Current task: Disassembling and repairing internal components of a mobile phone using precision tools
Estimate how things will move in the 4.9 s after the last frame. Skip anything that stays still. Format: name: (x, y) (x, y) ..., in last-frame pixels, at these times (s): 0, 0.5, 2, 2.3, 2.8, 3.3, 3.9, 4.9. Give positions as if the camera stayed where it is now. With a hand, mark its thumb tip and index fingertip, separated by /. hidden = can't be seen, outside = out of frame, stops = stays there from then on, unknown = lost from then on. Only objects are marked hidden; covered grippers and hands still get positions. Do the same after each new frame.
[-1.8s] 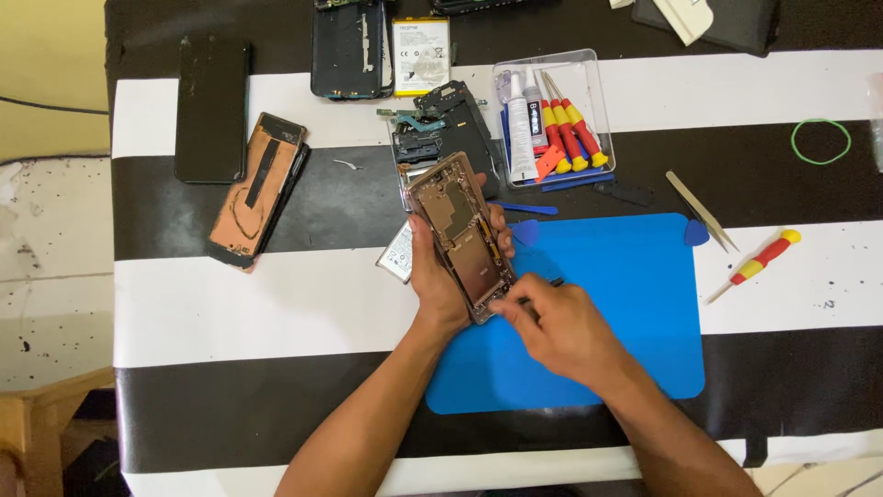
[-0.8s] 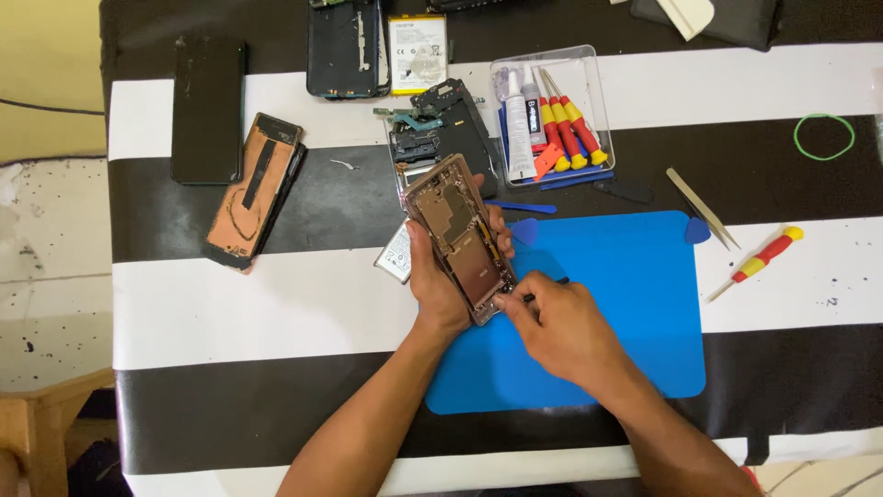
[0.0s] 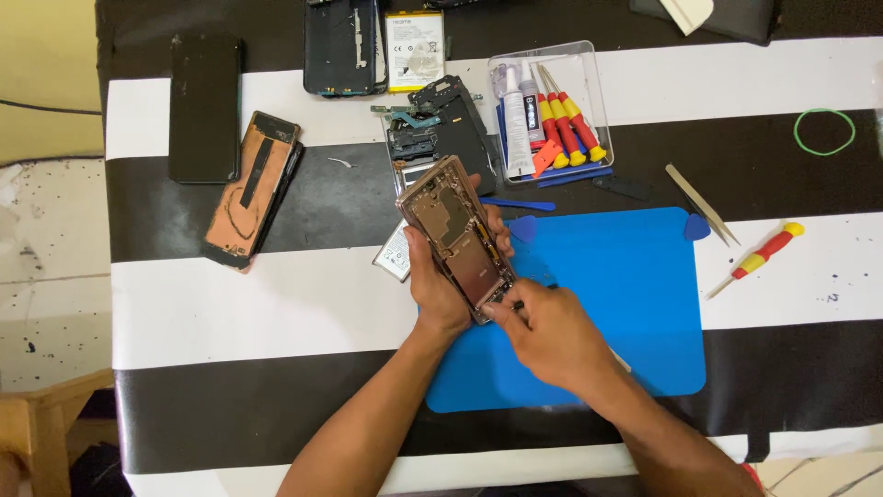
small black precision screwdriver: (523, 301) (517, 306) (578, 289) (565, 289) (545, 289) (547, 296) stops
left hand: (399, 231)/(474, 177) (393, 234)/(463, 174) (386, 213)/(475, 170) (385, 215)/(474, 169) (399, 198)/(509, 199) (406, 197)/(512, 210) (406, 200)/(511, 213) (403, 204)/(508, 219)
right hand: (496, 303)/(504, 313) (490, 305)/(497, 319) (552, 279)/(532, 275) (567, 260)/(543, 254) (532, 291)/(528, 290) (530, 285)/(534, 304) (525, 286)/(530, 307) (521, 289)/(536, 313)

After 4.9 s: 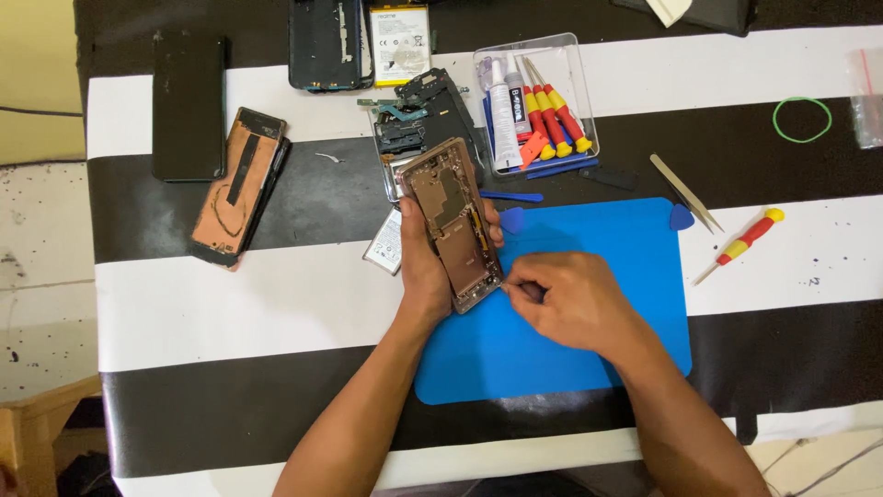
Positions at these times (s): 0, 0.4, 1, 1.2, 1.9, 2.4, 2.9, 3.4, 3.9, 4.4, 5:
small black precision screwdriver: (531, 290) (533, 288) (530, 291) (513, 303) (511, 308) (527, 296) (532, 291) (526, 289) (519, 290) hidden hidden
right hand: (510, 279)/(524, 302) (514, 277)/(527, 298) (510, 278)/(528, 302) (493, 290)/(514, 319) (492, 293)/(511, 319) (506, 283)/(530, 308) (511, 277)/(533, 303) (526, 281)/(515, 292) (527, 276)/(495, 284) (521, 284)/(480, 291) (516, 302)/(459, 301)

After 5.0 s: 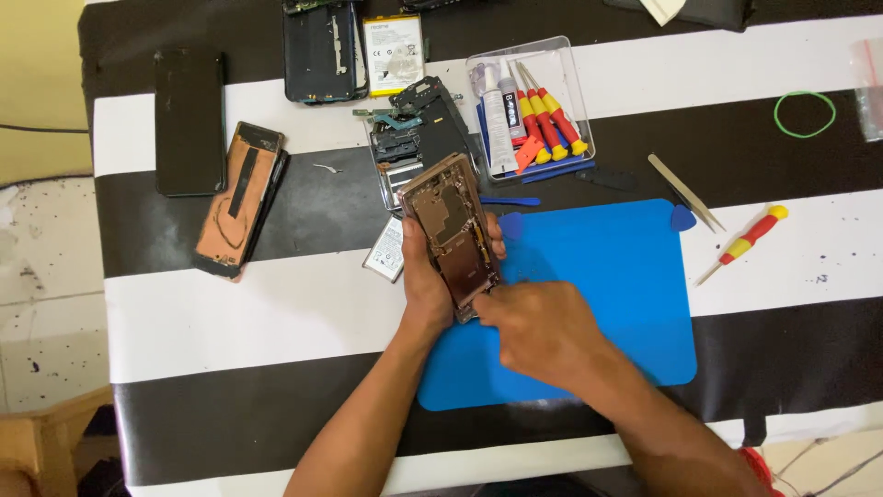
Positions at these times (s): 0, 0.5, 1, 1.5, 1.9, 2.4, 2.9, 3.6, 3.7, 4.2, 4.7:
right hand: (516, 306)/(459, 306) (521, 300)/(483, 307) (522, 288)/(523, 301) (518, 289)/(533, 305) (517, 285)/(536, 302) (520, 281)/(539, 298) (516, 284)/(536, 301) (513, 286)/(538, 306) (512, 287)/(540, 305) (511, 289)/(533, 307) (513, 284)/(518, 295)

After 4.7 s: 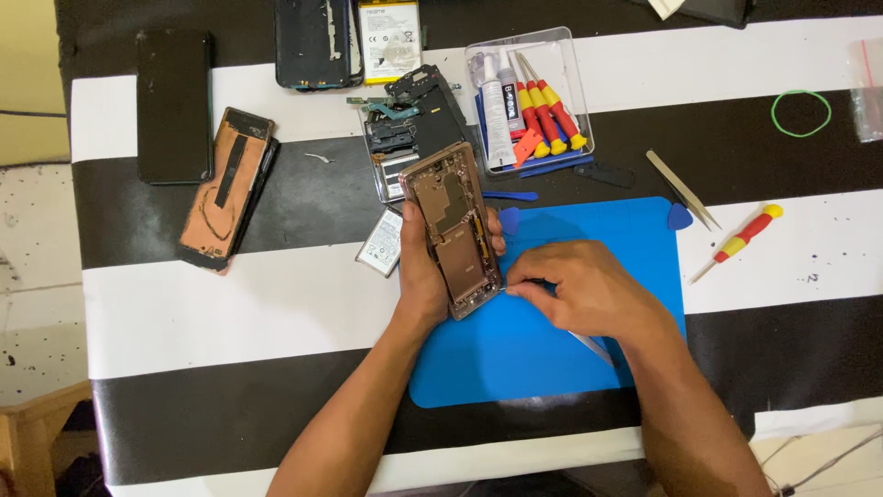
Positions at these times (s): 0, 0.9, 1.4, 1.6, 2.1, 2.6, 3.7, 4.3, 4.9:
small black precision screwdriver: (541, 286) (537, 287) (535, 287) (533, 290) (532, 294) (531, 294) (544, 281) (515, 292) (556, 278)
right hand: (511, 280)/(516, 291) (512, 278)/(520, 297) (515, 279)/(512, 296) (509, 282)/(513, 302) (508, 283)/(524, 310) (508, 284)/(536, 311) (523, 276)/(527, 287) (502, 289)/(496, 292) (525, 279)/(526, 272)

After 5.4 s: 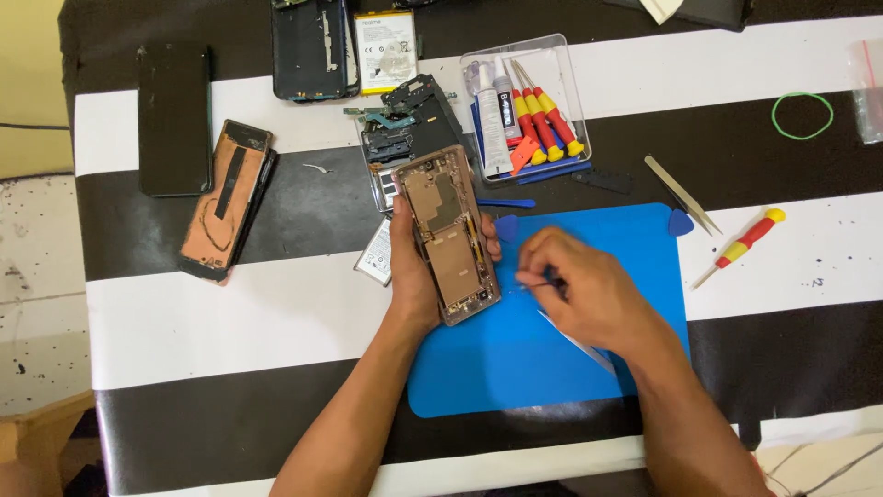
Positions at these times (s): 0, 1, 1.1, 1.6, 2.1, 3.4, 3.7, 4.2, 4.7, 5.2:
small black precision screwdriver: (549, 283) (529, 285) (552, 272) (528, 291) (556, 277) (544, 278) (531, 282) (543, 283) (539, 285) (565, 251)
left hand: (387, 194)/(493, 217) (376, 193)/(490, 211) (372, 194)/(482, 201) (367, 193)/(480, 200) (368, 200)/(468, 175) (368, 202)/(460, 169) (368, 201)/(461, 170) (383, 199)/(488, 201) (386, 195)/(490, 215) (407, 201)/(507, 216)
right hand: (524, 277)/(531, 277) (505, 267)/(507, 258) (520, 254)/(520, 246) (493, 274)/(495, 266) (520, 259)/(521, 273) (511, 258)/(506, 255) (503, 275)/(504, 276) (513, 251)/(500, 240) (500, 269)/(488, 250) (532, 229)/(522, 226)

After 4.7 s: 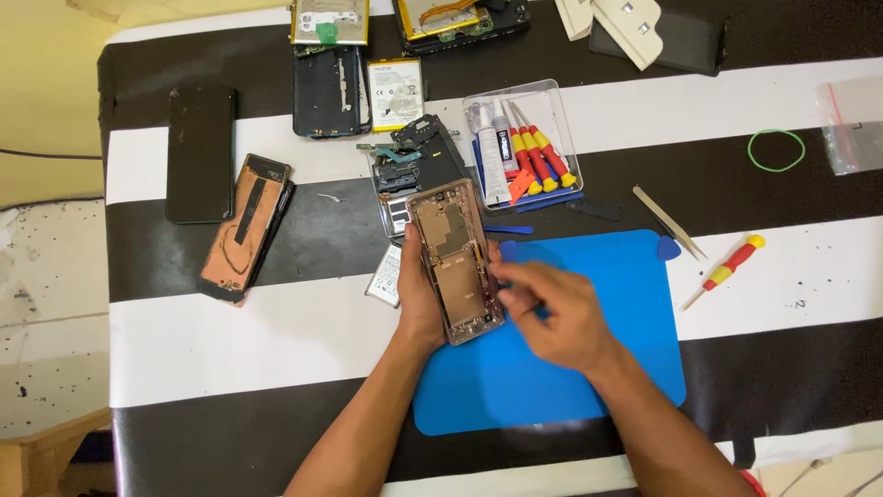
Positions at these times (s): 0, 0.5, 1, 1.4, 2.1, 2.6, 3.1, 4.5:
small black precision screwdriver: (538, 306) (562, 275) (536, 277) (522, 285) (544, 271) (574, 262) (564, 258) (556, 246)
left hand: (397, 223)/(493, 241) (416, 228)/(508, 242) (427, 219)/(482, 216) (415, 224)/(481, 219) (440, 219)/(451, 221) (409, 222)/(508, 248) stops
right hand: (502, 292)/(491, 274) (531, 254)/(522, 252) (502, 262)/(500, 244) (494, 282)/(492, 247) (511, 257)/(509, 251) (550, 230)/(535, 246) (538, 231)/(528, 248) (530, 225)/(528, 249)

